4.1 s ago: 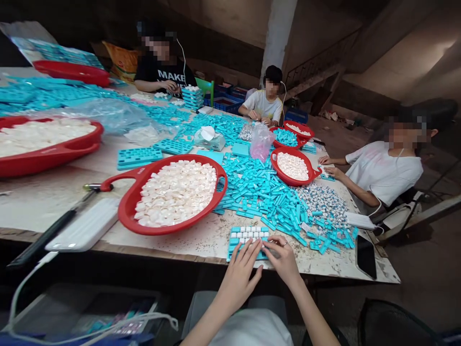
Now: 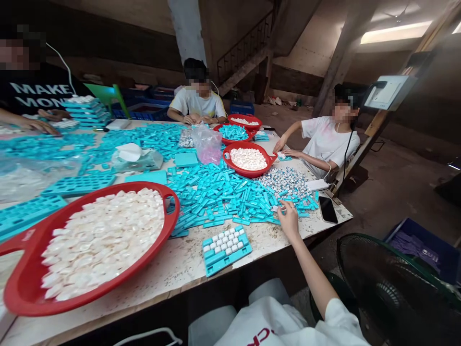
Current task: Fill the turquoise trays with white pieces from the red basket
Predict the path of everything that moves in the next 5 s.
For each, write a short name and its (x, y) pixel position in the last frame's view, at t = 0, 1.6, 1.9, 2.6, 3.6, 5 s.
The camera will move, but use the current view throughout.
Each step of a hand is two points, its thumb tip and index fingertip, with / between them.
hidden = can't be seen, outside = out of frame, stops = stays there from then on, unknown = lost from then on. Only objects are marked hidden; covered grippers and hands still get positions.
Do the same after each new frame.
right hand: (277, 210)/(274, 203) (289, 207)/(287, 206) (291, 206)/(289, 204) (287, 206)/(286, 204) (245, 252)/(244, 251) (235, 282)/(246, 294)

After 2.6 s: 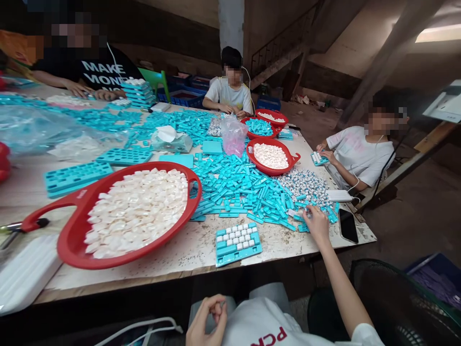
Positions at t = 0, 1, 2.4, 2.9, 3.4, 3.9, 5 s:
right hand: (304, 212)/(303, 210) (257, 253)/(255, 250) (240, 276)/(248, 291) (233, 276)/(236, 273) (230, 284)/(233, 283) (234, 293)/(243, 288) (234, 284)/(247, 285)

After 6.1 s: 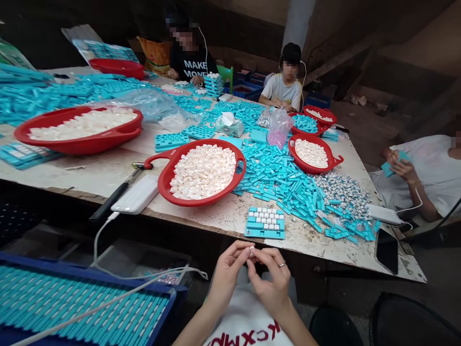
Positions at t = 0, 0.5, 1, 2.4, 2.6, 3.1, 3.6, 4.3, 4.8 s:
turquoise tray with white keys: (265, 223) (265, 223) (265, 223) (263, 205) (261, 200) (261, 199) (262, 199) (265, 199) (266, 200)
small white keycap: (251, 251) (257, 227) (257, 228) (253, 208) (248, 203) (256, 197) (252, 201) hidden hidden
left hand: (251, 250)/(252, 249) (242, 246)/(245, 241) (245, 246)/(253, 251) (254, 202)/(252, 199) (253, 213)/(254, 192) (250, 194)/(255, 194) (251, 197)/(255, 198) (257, 200)/(257, 203) (254, 199)/(255, 205)
right hand: (254, 260)/(250, 252) (258, 231)/(255, 228) (259, 230)/(257, 228) (254, 211)/(253, 208) (249, 207)/(249, 203) (256, 201)/(255, 198) (253, 204)/(252, 201) stops

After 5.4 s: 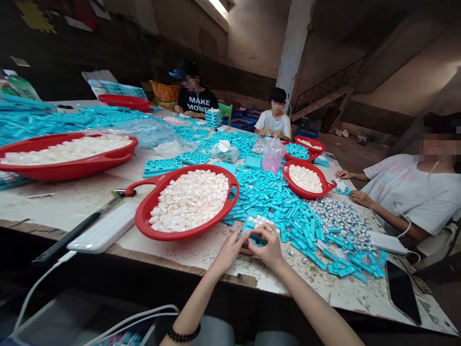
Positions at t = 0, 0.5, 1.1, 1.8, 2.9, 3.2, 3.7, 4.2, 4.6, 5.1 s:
turquoise tray with white keys: (259, 231) (259, 231) (261, 231) (260, 231) (263, 230) (263, 229) (266, 235) (273, 239) (276, 243) (278, 241)
left hand: (252, 230)/(252, 231) (252, 232)/(255, 228) (251, 233)/(254, 230) (252, 232)/(251, 234) (252, 231)/(252, 235) (252, 233)/(252, 235) (258, 249)/(258, 239) (263, 257)/(264, 233) (264, 258)/(268, 237) (262, 253)/(265, 239)

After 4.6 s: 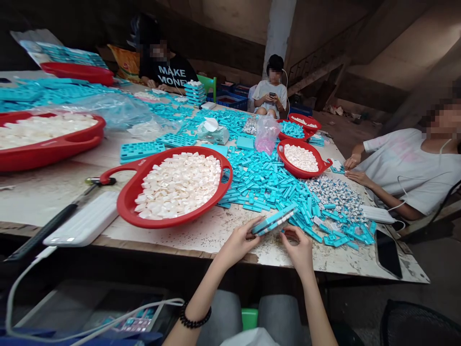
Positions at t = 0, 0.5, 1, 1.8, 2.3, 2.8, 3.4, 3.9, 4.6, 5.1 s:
turquoise tray with white keys: (274, 222) (275, 220) (254, 210) (260, 222) (261, 223) (255, 216) stops
small white keycap: hidden hidden (283, 233) (283, 233) (278, 229) (249, 228) hidden hidden hidden hidden
long turquoise key strip: hidden hidden hidden hidden hidden hidden hidden hidden (318, 231) (263, 225)
left hand: (262, 237)/(265, 217) (260, 233)/(263, 220) (235, 209)/(235, 212) (244, 214)/(244, 215) (244, 213)/(244, 219) (239, 217)/(241, 208) (243, 221)/(240, 208) (253, 225)/(242, 208) (246, 216)/(241, 208) (243, 214)/(241, 206)
right hand: (283, 233)/(283, 232) (283, 234)/(283, 232) (283, 233)/(283, 233) (282, 234)/(283, 232) (278, 234)/(279, 229) (252, 229)/(249, 227) (253, 229)/(247, 227) (261, 231)/(256, 226) (316, 235)/(317, 228) (265, 230)/(265, 223)

